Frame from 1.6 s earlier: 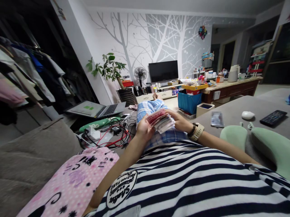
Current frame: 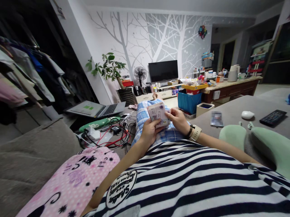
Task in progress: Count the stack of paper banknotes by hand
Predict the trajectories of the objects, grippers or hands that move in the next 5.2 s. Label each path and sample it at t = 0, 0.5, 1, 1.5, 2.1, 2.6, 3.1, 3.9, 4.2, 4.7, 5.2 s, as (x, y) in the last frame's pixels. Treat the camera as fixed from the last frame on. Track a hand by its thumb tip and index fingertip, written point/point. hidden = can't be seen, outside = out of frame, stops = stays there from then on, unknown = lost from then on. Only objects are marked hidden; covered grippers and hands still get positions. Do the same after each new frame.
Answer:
stack of paper banknotes: (158, 116) (158, 116) (157, 116) (155, 116) (156, 117) (158, 121) stops
left hand: (161, 119)/(158, 113) (155, 116)/(158, 113) (153, 115)/(155, 112) (153, 117)/(153, 114) (154, 116)/(154, 113) (157, 118)/(155, 111) (153, 115)/(155, 111) (153, 116)/(155, 112) (154, 116)/(156, 113) (157, 118)/(155, 111) (154, 115)/(156, 113)

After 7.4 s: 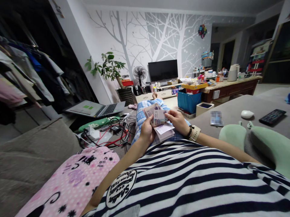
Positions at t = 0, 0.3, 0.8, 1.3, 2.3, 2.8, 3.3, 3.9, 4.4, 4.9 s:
right hand: (160, 113)/(168, 119) (159, 113)/(167, 118) (160, 114)/(166, 117) (162, 112)/(167, 117) (159, 113)/(168, 115) (159, 113)/(169, 117) (159, 115)/(168, 118) (160, 116)/(166, 119) (158, 114)/(166, 119) (158, 118)/(164, 117)

